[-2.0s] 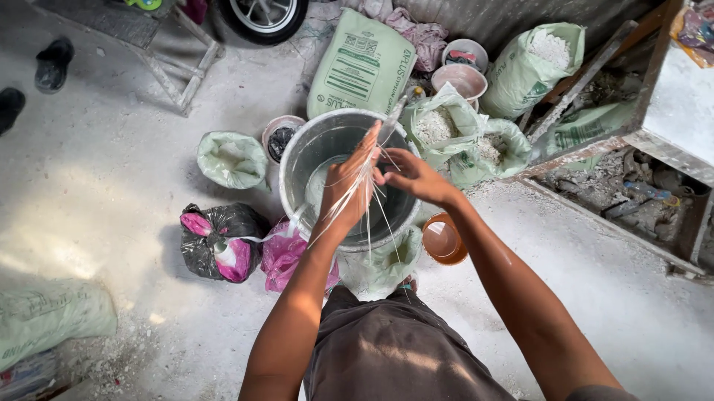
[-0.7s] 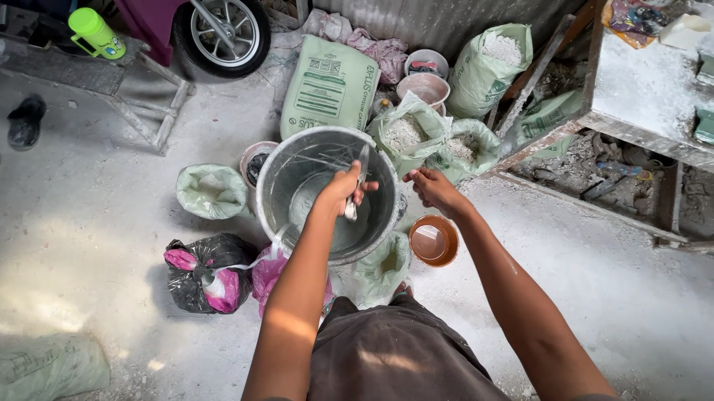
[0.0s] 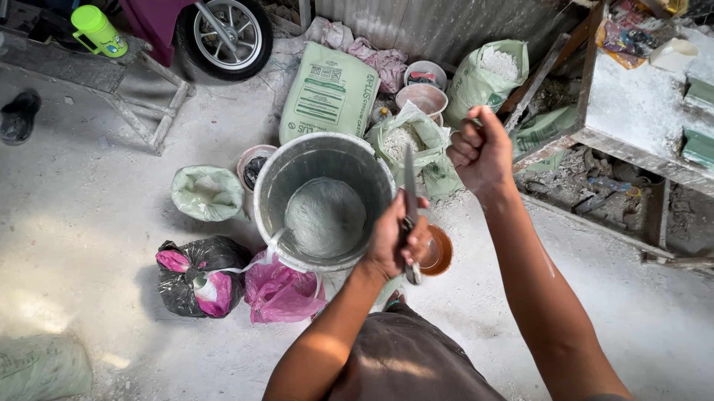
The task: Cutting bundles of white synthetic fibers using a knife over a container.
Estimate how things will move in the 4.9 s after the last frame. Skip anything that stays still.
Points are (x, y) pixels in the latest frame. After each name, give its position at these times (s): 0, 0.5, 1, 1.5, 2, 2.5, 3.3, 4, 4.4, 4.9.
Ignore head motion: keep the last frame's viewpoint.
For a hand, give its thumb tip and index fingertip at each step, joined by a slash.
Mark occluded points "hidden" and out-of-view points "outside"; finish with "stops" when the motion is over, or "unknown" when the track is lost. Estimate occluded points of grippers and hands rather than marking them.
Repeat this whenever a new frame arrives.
knife with dark handle: (411, 212) (442, 176) (424, 162) (408, 199) (413, 206) (404, 216) (383, 265) (368, 303) (366, 348) (275, 301)
left hand: (393, 191)/(423, 204) (426, 162)/(454, 168) (416, 174)/(416, 160) (399, 212)/(401, 220) (404, 222)/(402, 221) (391, 235)/(375, 204) (315, 295)/(301, 291) (373, 313)/(365, 318) (368, 343)/(361, 348) (280, 299)/(264, 294)
right hand: (467, 116)/(457, 128) (513, 150)/(498, 153) (507, 151)/(488, 157) (461, 161)/(432, 157) (497, 150)/(472, 157) (522, 141)/(499, 151) (363, 191)/(377, 182) (417, 289)/(415, 287) (407, 308)/(405, 305) (350, 273)/(351, 274)

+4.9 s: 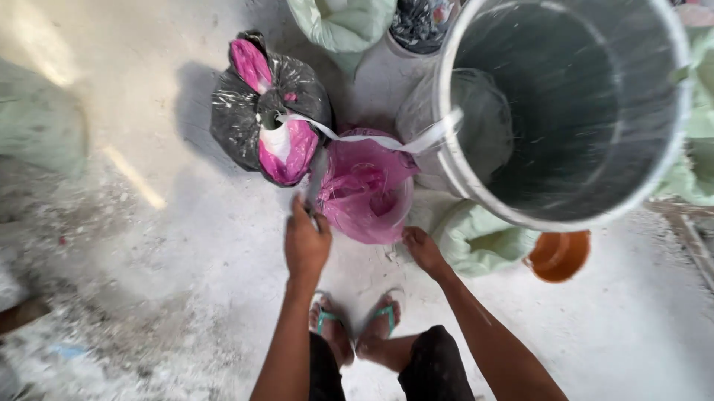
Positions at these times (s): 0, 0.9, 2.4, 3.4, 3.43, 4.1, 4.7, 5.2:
knife with dark handle: (311, 214) (336, 159) (344, 160) (361, 156) (360, 156) (361, 159) (356, 151) (354, 152)
pink plastic bag: (364, 187) (380, 219) (370, 193) (368, 189) (368, 189) (362, 201) (365, 200) (368, 196)
long bundle of white fibers: hidden hidden hidden hidden hidden (378, 177) (411, 189) (479, 209)
left hand: (322, 216)/(302, 194) (336, 181)/(318, 156) (341, 177)/(319, 147) (353, 172)/(337, 140) (352, 172)/(337, 140) (349, 175)/(340, 141) (349, 171)/(333, 140) (352, 169)/(331, 140)
right hand: (407, 235)/(405, 236) (361, 166)/(353, 146) (354, 188)/(347, 186) (353, 207)/(346, 201) (352, 207)/(345, 200) (373, 176)/(375, 176) (438, 210)/(438, 205) (549, 228)/(548, 232)

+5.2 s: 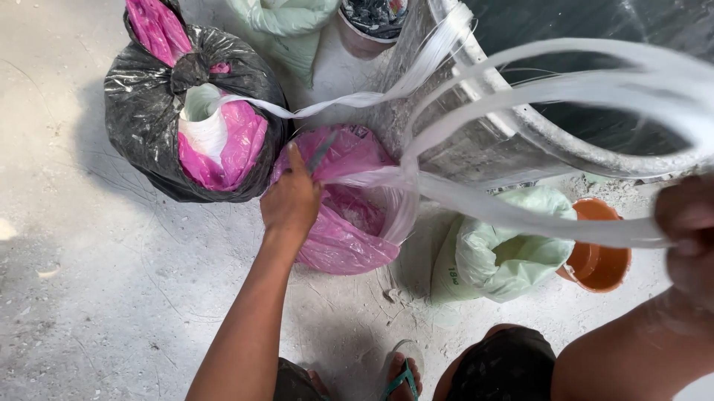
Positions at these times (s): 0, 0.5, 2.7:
knife with dark handle: (319, 155) (224, 134) hidden
pink plastic bag: (348, 206) (331, 179) (331, 179)
long bundle of white fibers: (524, 206) (431, 199) hidden
left hand: (318, 181)/(283, 140) (220, 157)/(200, 149) unknown
right hand: (667, 209)/(661, 219) (493, 236)/(488, 218) unknown

